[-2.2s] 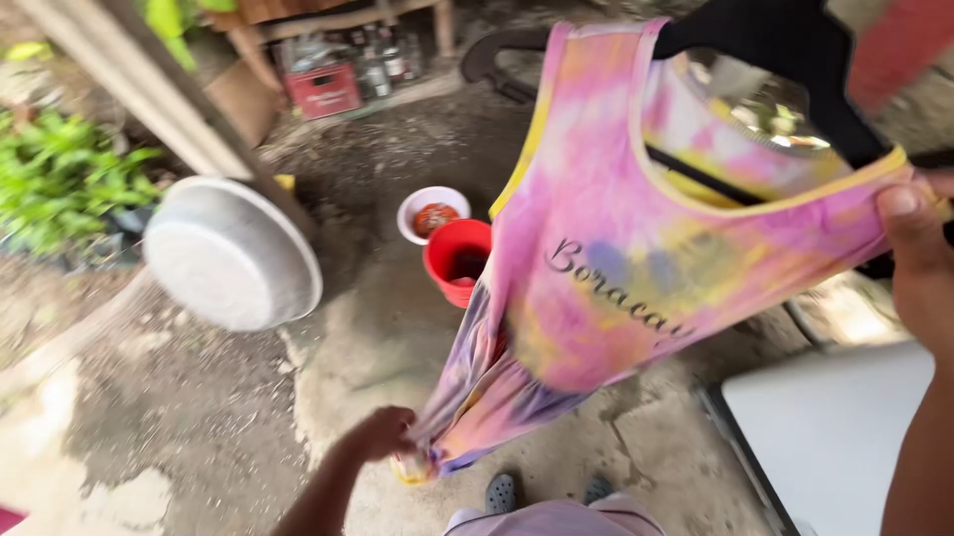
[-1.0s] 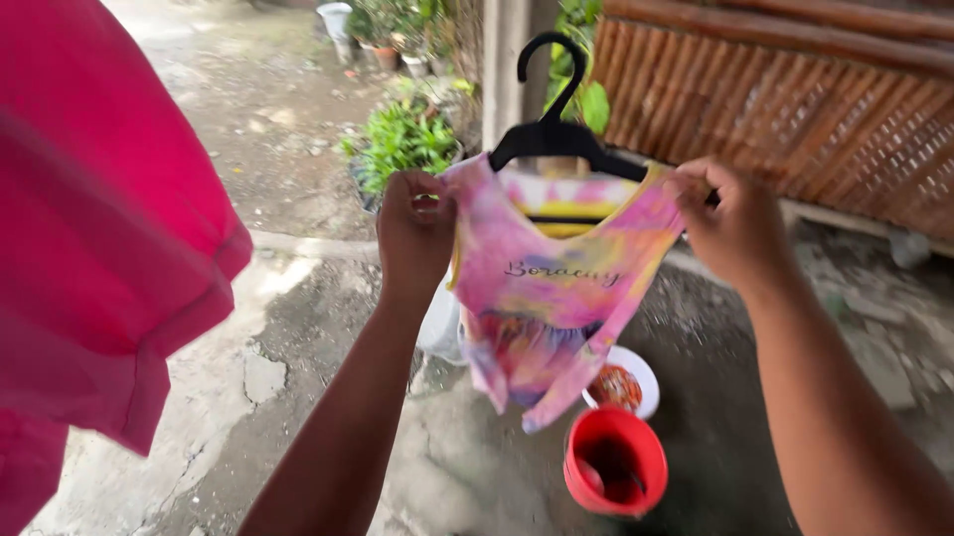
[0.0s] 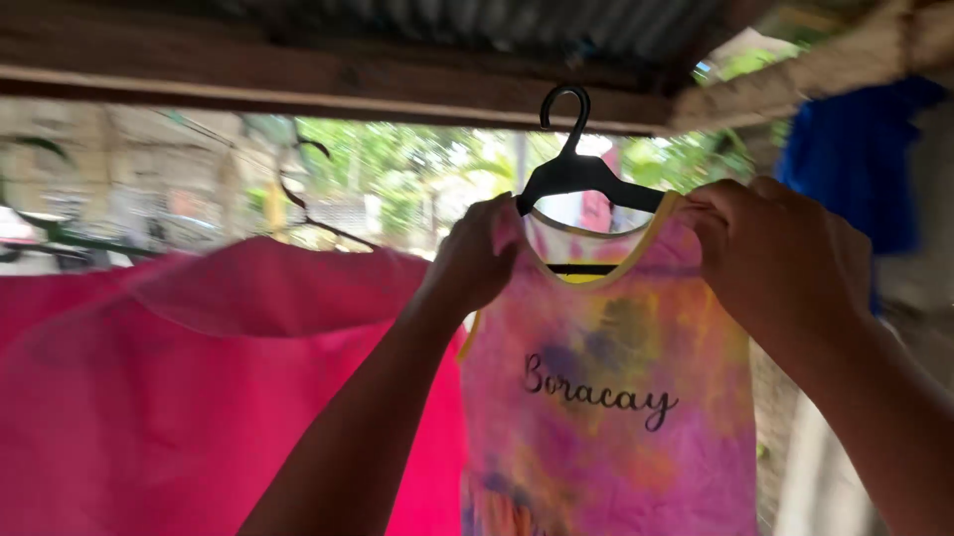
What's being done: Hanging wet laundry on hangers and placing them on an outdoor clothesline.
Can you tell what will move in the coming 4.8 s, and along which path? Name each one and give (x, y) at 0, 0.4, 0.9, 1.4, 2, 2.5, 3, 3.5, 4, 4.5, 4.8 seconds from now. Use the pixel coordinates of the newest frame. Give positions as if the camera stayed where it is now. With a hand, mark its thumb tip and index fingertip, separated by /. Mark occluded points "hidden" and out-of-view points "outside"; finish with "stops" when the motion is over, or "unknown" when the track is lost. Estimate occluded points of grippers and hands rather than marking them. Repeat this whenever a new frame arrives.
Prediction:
tie-dye Boracay sleeveless garment: (611, 387) (570, 353) (549, 343) (548, 367) (534, 418) (534, 418) hidden hidden hidden hidden hidden
black plastic hanger: (572, 174) (529, 180) (526, 175) (517, 181) (480, 205) hidden hidden hidden hidden hidden hidden
left hand: (512, 240)/(505, 194) (516, 237)/(489, 179) (440, 189)/(396, 148) (496, 238)/(468, 178) (486, 383)/(438, 330) outside unknown
right hand: (691, 218)/(696, 207) (622, 213)/(623, 210) (609, 213)/(612, 204) (615, 228)/(611, 219) (601, 350)/(623, 296) outside unknown

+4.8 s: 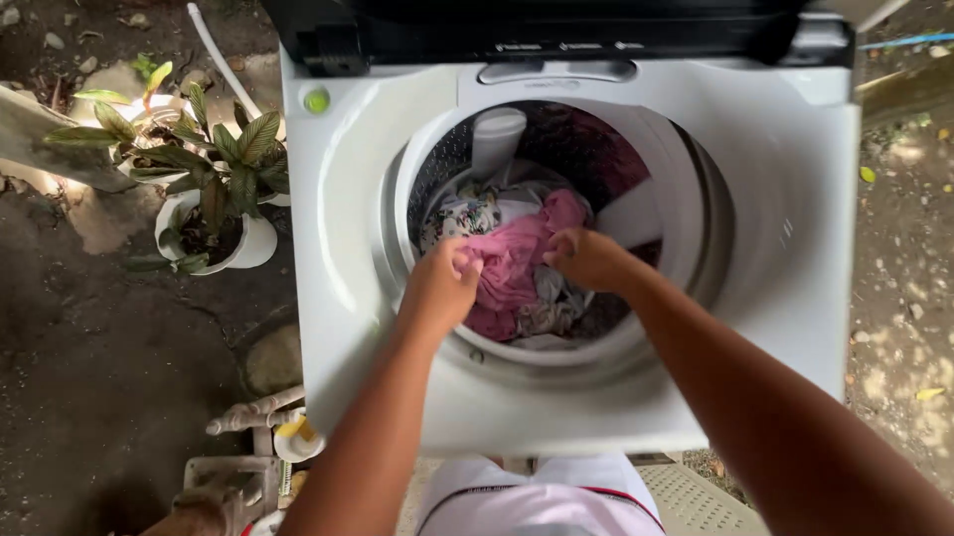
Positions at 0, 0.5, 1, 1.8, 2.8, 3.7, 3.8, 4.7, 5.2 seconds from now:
light pink T-shirt: (514, 256) (525, 230) (542, 243) (623, 388) outside outside outside outside outside
left hand: (480, 262)/(463, 242) (473, 261)/(461, 235) (515, 283)/(491, 220) (550, 251)/(612, 238) outside (643, 425)/(662, 407) (696, 404)/(707, 389) (670, 466)/(693, 469) outside
right hand: (545, 254)/(551, 239) (507, 268)/(519, 262) (572, 235)/(564, 242) (637, 495)/(715, 337) outside outside outside outside outside

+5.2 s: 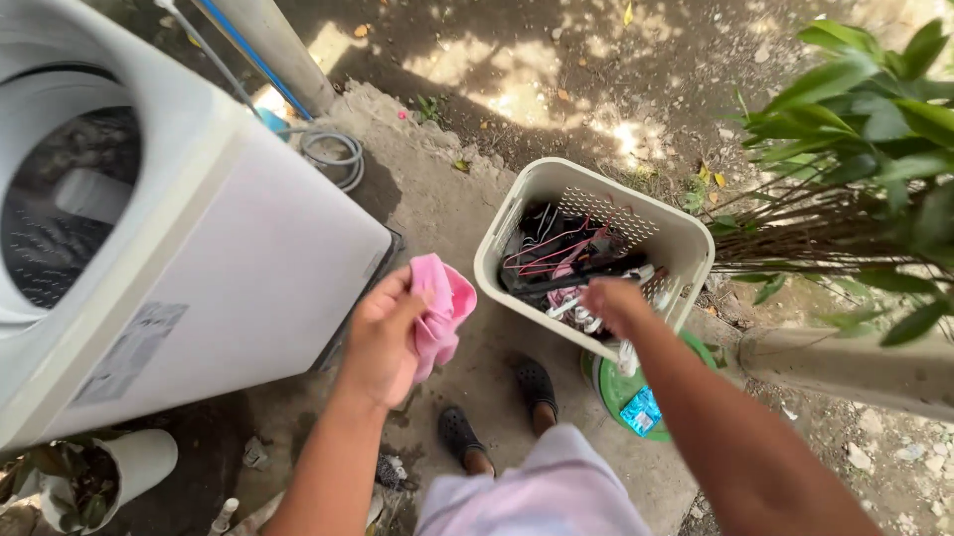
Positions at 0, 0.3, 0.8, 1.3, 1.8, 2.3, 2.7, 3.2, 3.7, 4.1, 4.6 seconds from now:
light pink T-shirt: (437, 310) (500, 266) (510, 272) (445, 314) (261, 497) (268, 457) (321, 423) (341, 429) (194, 509) (246, 424) (334, 400)
black plastic hanger: (578, 275) (578, 275) (579, 287) (616, 294) (352, 397) (178, 395) (286, 383) (330, 354) (41, 505) (128, 403) (250, 364)
left hand: (421, 289)/(437, 274) (480, 263)/(483, 236) (493, 263)/(499, 244) (400, 275)/(414, 260) (98, 418)/(144, 371) (9, 460)/(11, 455) (121, 397)/(127, 408) (95, 461)/(111, 440) (20, 508)/(23, 471) outside (73, 496)/(79, 471)
right hand: (590, 287)/(585, 289) (571, 299)/(568, 298) (572, 295)/(569, 304) (564, 334)/(574, 345) (349, 388)/(339, 387) (355, 349)/(338, 323) (400, 340)/(392, 323) (416, 315)/(427, 320) (344, 394)/(330, 358) (430, 268)/(430, 244) (506, 253)/(509, 238)

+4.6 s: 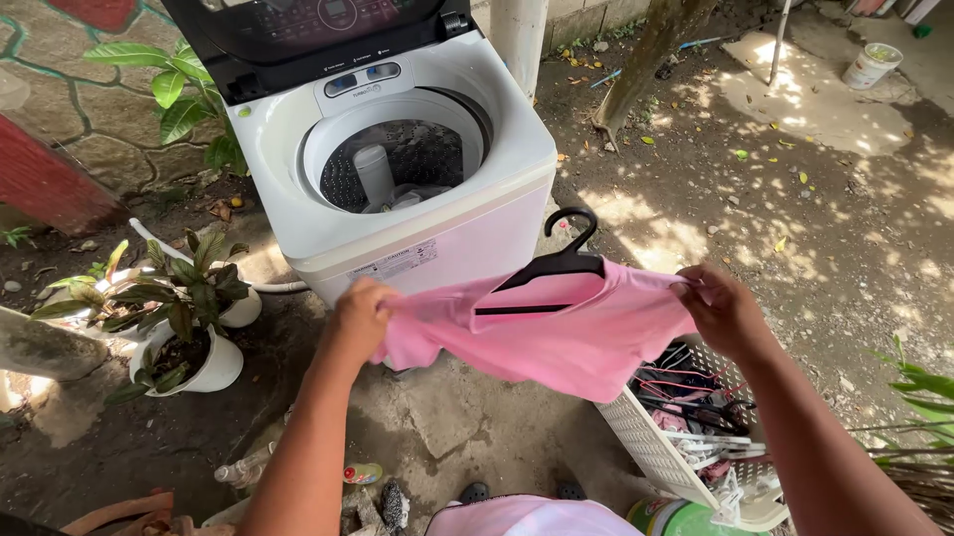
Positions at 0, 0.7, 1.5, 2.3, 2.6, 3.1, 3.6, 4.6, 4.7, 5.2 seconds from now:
light pink T-shirt: (544, 331) (516, 328) (490, 326) (392, 359) (301, 470) outside outside hidden hidden hidden
black plastic hanger: (559, 268) (532, 260) (484, 257) (354, 304) (165, 513) outside hidden hidden hidden hidden
left hand: (394, 313)/(401, 302) (451, 285)/(460, 261) (411, 301)/(398, 278) (255, 438)/(240, 423) outside outside unknown
right hand: (678, 291)/(679, 286) (654, 283)/(643, 277) (641, 266)/(629, 241) (460, 262)/(441, 255) (310, 356)/(274, 362) outside outside unknown

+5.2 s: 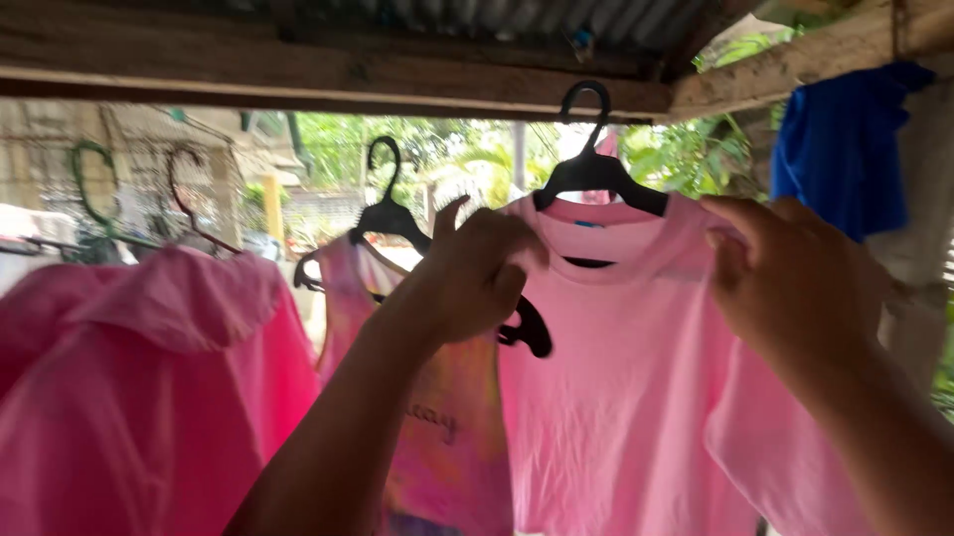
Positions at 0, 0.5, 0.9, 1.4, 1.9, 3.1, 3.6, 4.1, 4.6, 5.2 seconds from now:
light pink T-shirt: (634, 380) (589, 359) (565, 371) (543, 398) (543, 398) hidden hidden hidden hidden hidden
black plastic hanger: (592, 174) (500, 184) (500, 194) (494, 197) hidden hidden hidden hidden hidden hidden
left hand: (515, 269)/(535, 243) (480, 252)/(469, 246) (464, 268)/(462, 260) (440, 335)/(437, 264) outside unknown
right hand: (723, 235)/(712, 203) (598, 228)/(592, 206) (596, 243)/(594, 223) (614, 286)/(609, 236) outside unknown

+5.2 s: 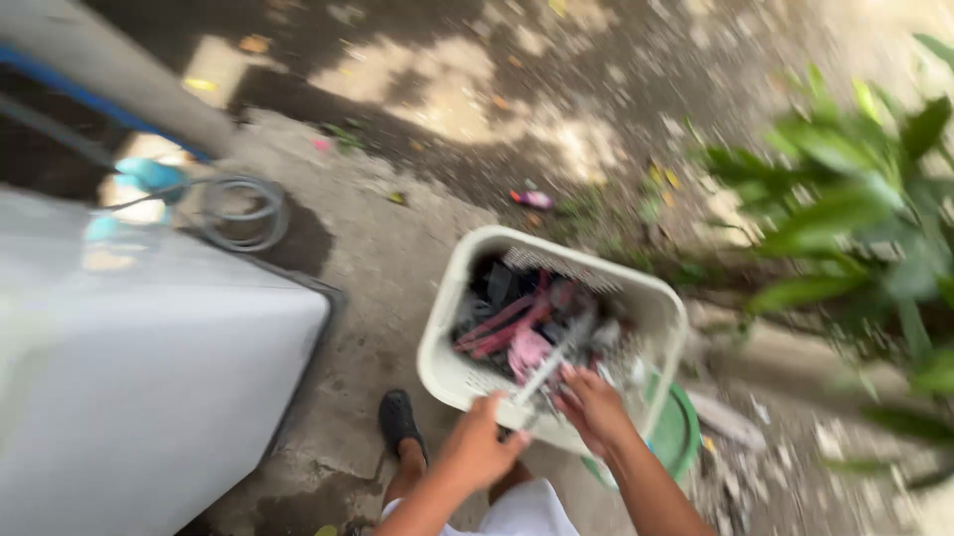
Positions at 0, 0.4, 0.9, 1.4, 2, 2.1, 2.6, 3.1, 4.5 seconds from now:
black plastic hanger: (552, 365) (537, 296) outside outside (37, 405) (48, 408) (81, 482) outside outside
left hand: (527, 438)/(504, 391) (479, 533)/(463, 463) outside outside/(5, 459) outside outside unknown
right hand: (571, 372)/(561, 369) (510, 408)/(497, 384) outside outside outside outside outside outside outside

